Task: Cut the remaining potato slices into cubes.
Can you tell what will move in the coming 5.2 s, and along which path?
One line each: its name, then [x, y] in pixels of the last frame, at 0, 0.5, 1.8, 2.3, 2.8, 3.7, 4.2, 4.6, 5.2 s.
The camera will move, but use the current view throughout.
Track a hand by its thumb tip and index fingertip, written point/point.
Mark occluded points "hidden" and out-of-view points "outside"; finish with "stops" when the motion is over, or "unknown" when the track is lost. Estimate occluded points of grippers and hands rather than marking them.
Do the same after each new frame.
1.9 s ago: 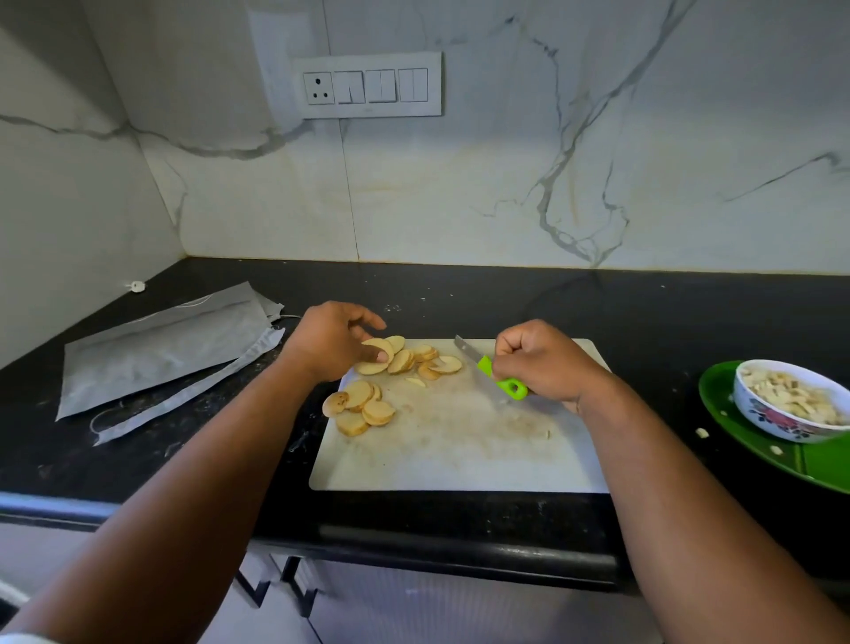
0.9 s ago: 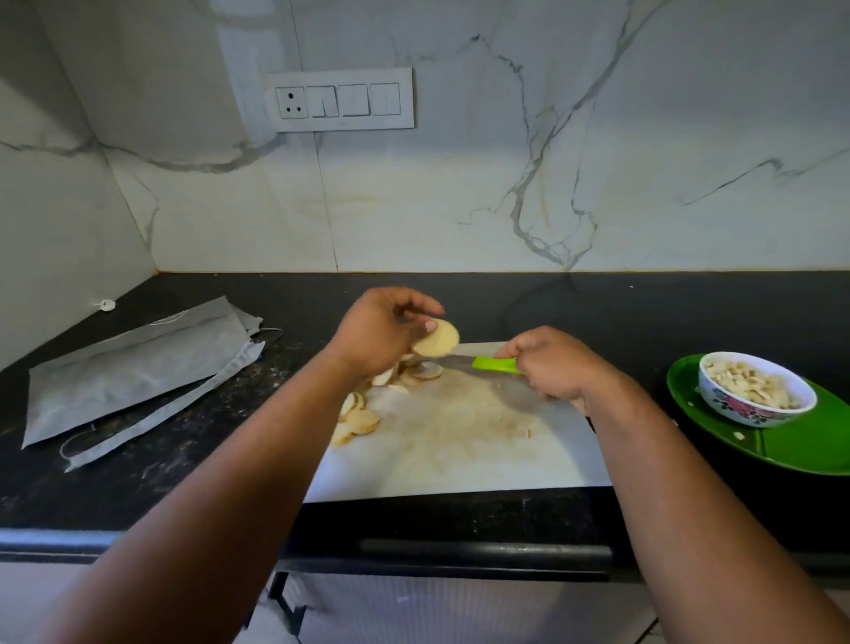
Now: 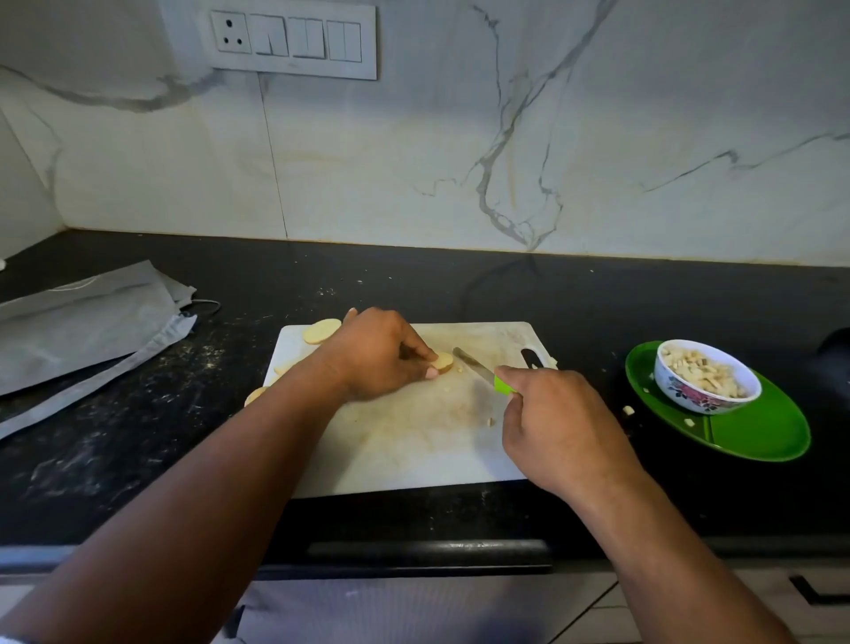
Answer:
green-handled knife: [487, 376] [478, 389] [474, 412] [458, 406] [452, 415] [434, 370] [442, 370] [437, 376] [445, 387]
potato slice: [440, 360] [438, 361] [446, 369] [444, 369] [442, 370] [445, 369] [438, 371] [447, 369] [453, 376]
left hand: [439, 365]/[439, 353] [438, 359]/[434, 358] [442, 366]/[431, 369] [438, 366]/[429, 369] [427, 364]/[427, 362] [425, 363]/[421, 365] [428, 362]/[429, 361] [434, 362]/[433, 368] [434, 365]/[435, 370]
right hand: [515, 386]/[490, 352] [495, 402]/[472, 371] [484, 438]/[465, 384] [472, 445]/[455, 383] [460, 453]/[449, 378] [447, 403]/[439, 357] [452, 386]/[443, 349] [441, 406]/[439, 351] [454, 440]/[457, 364]

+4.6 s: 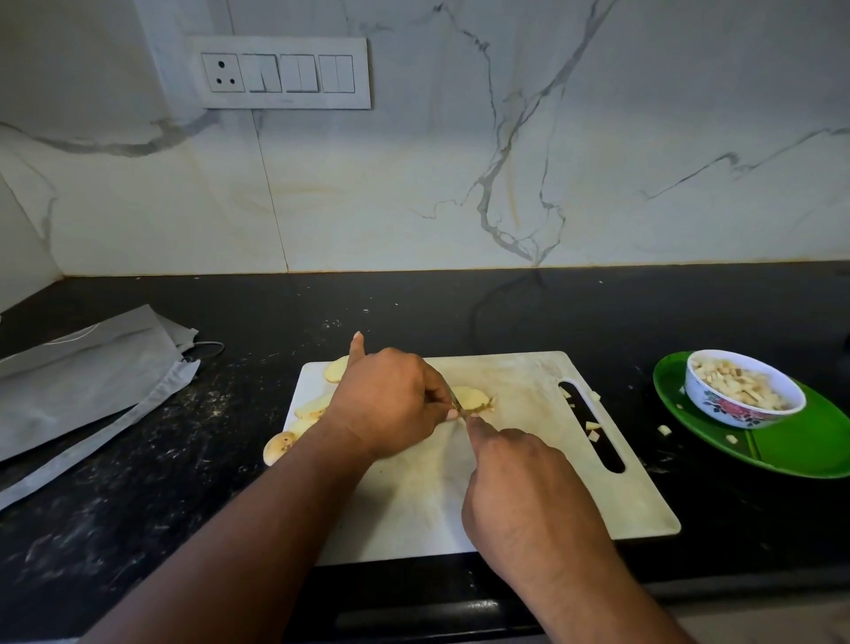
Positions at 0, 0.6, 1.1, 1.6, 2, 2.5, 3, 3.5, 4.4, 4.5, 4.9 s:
green-handled knife: [461, 410] [470, 422] [521, 507] [504, 354] [478, 353] [517, 363] [485, 355] [482, 358] [510, 411] [503, 408] [494, 414]
potato slice: [467, 400] [475, 406] [475, 407] [478, 405] [478, 403] [477, 406] [477, 406] [477, 406] [485, 405] stops
left hand: [454, 393]/[453, 399] [454, 395]/[454, 401] [454, 399]/[457, 402] [463, 408]/[468, 375] [469, 407]/[477, 382] [479, 416]/[471, 361] [446, 386]/[466, 362] [491, 440]/[487, 360] [491, 411]/[483, 394] stops
right hand: [468, 444]/[461, 383] [486, 481]/[482, 397] [527, 550]/[509, 450] [509, 402]/[523, 409] [478, 422]/[486, 397] [537, 383]/[523, 389] [504, 391]/[508, 403] [497, 391]/[491, 398] [530, 439]/[521, 373] [523, 446]/[514, 377] [515, 472]/[510, 395]

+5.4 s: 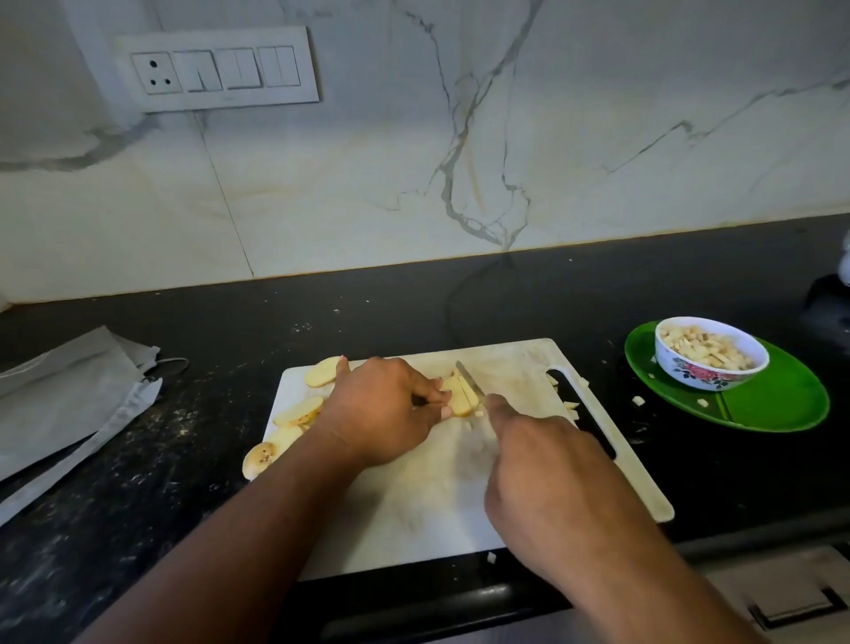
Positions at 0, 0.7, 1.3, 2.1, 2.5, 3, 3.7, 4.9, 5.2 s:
green-handled knife: [475, 389] [445, 392] [437, 406] [438, 418] [511, 394] [517, 403] [517, 403] hidden hidden
potato slice: hidden hidden hidden hidden hidden hidden [362, 378] [427, 384] [440, 413]
left hand: [451, 397]/[450, 388] [452, 394]/[449, 393] [444, 392]/[445, 391] [445, 391]/[447, 390] [431, 382]/[443, 392] [410, 354]/[425, 347] [323, 363]/[327, 358] [419, 400]/[425, 366] [438, 433]/[446, 393]
right hand: [504, 443]/[489, 365] [480, 452]/[470, 376] [475, 477]/[470, 384] [481, 497]/[472, 401] [545, 429]/[530, 376] [432, 387]/[448, 366] [373, 380]/[367, 386] [436, 379]/[426, 382] [456, 400]/[439, 397]

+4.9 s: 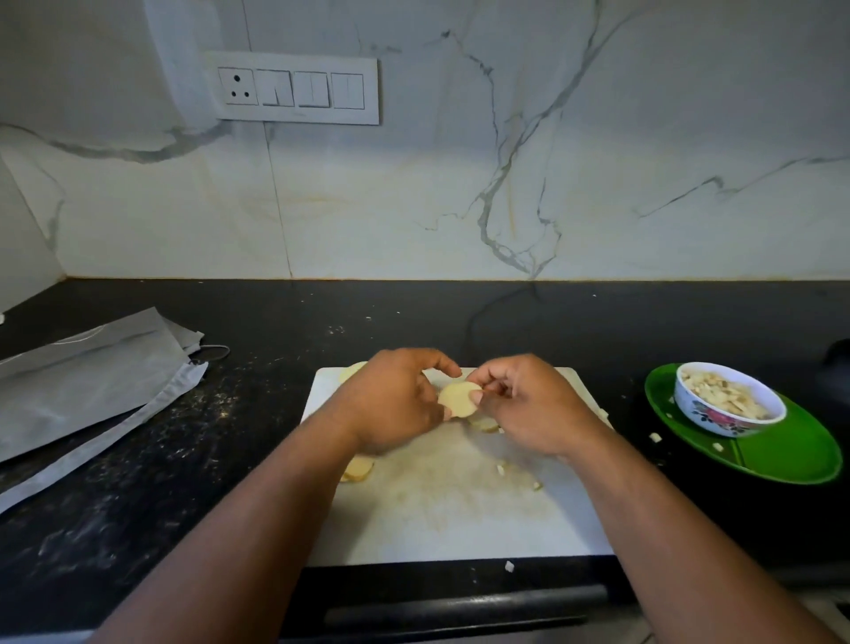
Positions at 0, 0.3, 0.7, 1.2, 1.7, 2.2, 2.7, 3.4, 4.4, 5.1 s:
green-handled knife: hidden hidden [570, 432] [565, 426] [490, 503] [463, 577] [479, 520] [465, 531] [449, 537] [440, 581]
potato slice: [460, 398] [468, 427] [472, 434] [465, 440] stops
left hand: [450, 412]/[459, 381] [466, 445]/[475, 409] [469, 443]/[469, 415] [459, 447]/[457, 428] [449, 436]/[450, 424] [456, 440]/[444, 430] [459, 441]/[453, 427] [461, 441]/[446, 435] [453, 441]/[442, 435] [447, 437]/[445, 434]
right hand: [468, 394]/[459, 396] [486, 416]/[469, 412] [576, 448]/[592, 444] [581, 429]/[591, 430] [512, 482]/[495, 422] [529, 530]/[513, 477] [511, 479]/[494, 424] [506, 505]/[489, 444] [493, 501]/[479, 440] [495, 556]/[482, 464]

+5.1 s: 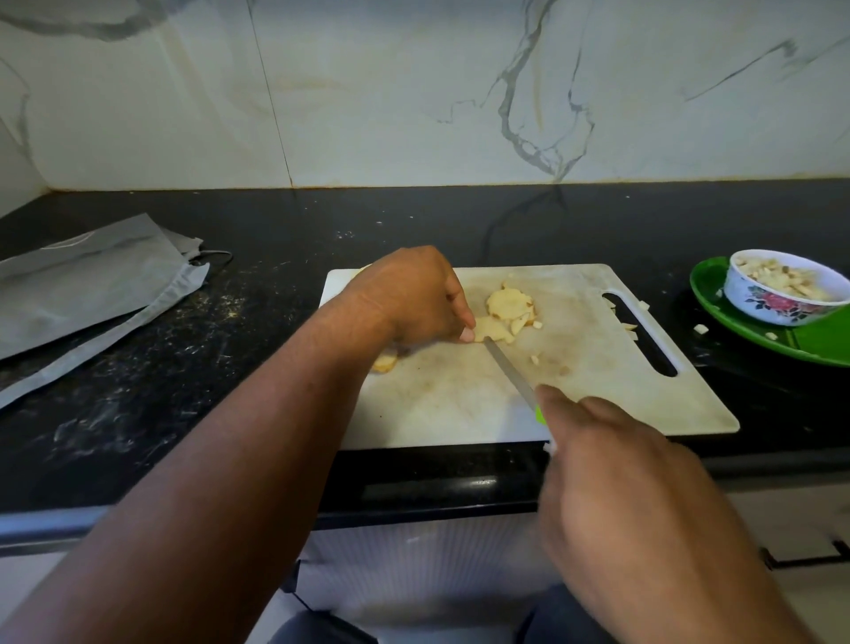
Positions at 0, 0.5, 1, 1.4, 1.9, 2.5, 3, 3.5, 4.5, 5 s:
green-handled knife: [518, 382] [504, 369] [596, 345] [544, 307] [487, 283] [480, 276] [505, 295] [531, 349] [546, 366] [526, 356]
left hand: [473, 331]/[470, 327] [470, 331]/[464, 324] [475, 328]/[503, 309] [500, 340]/[503, 322] [465, 327]/[483, 302] [486, 341]/[474, 319] [497, 330]/[489, 314] [495, 329]/[480, 315] [499, 331]/[481, 315] [475, 316]/[473, 310]
right hand: [536, 431]/[521, 339] [517, 416]/[503, 334] [624, 379]/[599, 320] [557, 348]/[569, 362] [515, 325]/[515, 330] [518, 322]/[498, 318] [516, 311]/[504, 279] [557, 386]/[528, 327] [564, 394]/[543, 344] [544, 385]/[525, 333]

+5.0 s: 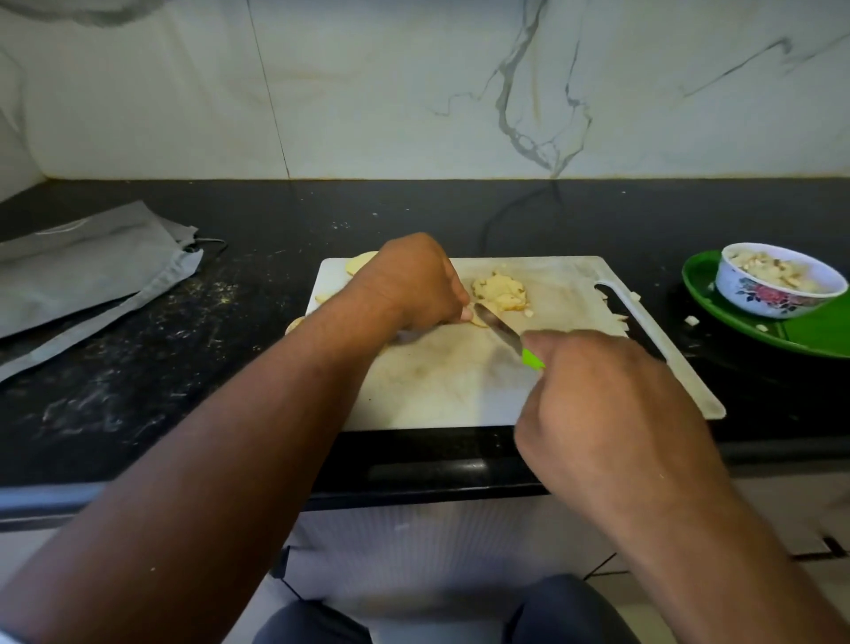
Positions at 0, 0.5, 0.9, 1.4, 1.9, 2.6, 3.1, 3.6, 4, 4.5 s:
green-handled knife: [513, 340] [500, 326] [578, 282] [558, 284] [489, 293] [527, 318] [466, 317] [488, 310] [491, 292] [547, 337]
oval potato slice: hidden hidden hidden hidden [346, 294] [352, 284] [424, 226] [443, 248] [450, 264] [462, 283]
left hand: [466, 305]/[465, 299] [465, 306]/[461, 298] [471, 298]/[473, 299] [485, 299]/[472, 287] [367, 244]/[359, 238] [359, 291]/[349, 283] [433, 225]/[429, 219] [444, 241]/[445, 224] [444, 259]/[450, 239] [459, 269]/[468, 256]
right hand: [530, 368]/[512, 317] [516, 354]/[502, 312] [608, 319]/[586, 279] [585, 308]/[566, 275] [512, 312]/[497, 267] [548, 345]/[532, 289] [481, 358]/[476, 285] [512, 346]/[504, 280] [506, 322]/[501, 261] [574, 374]/[561, 300]

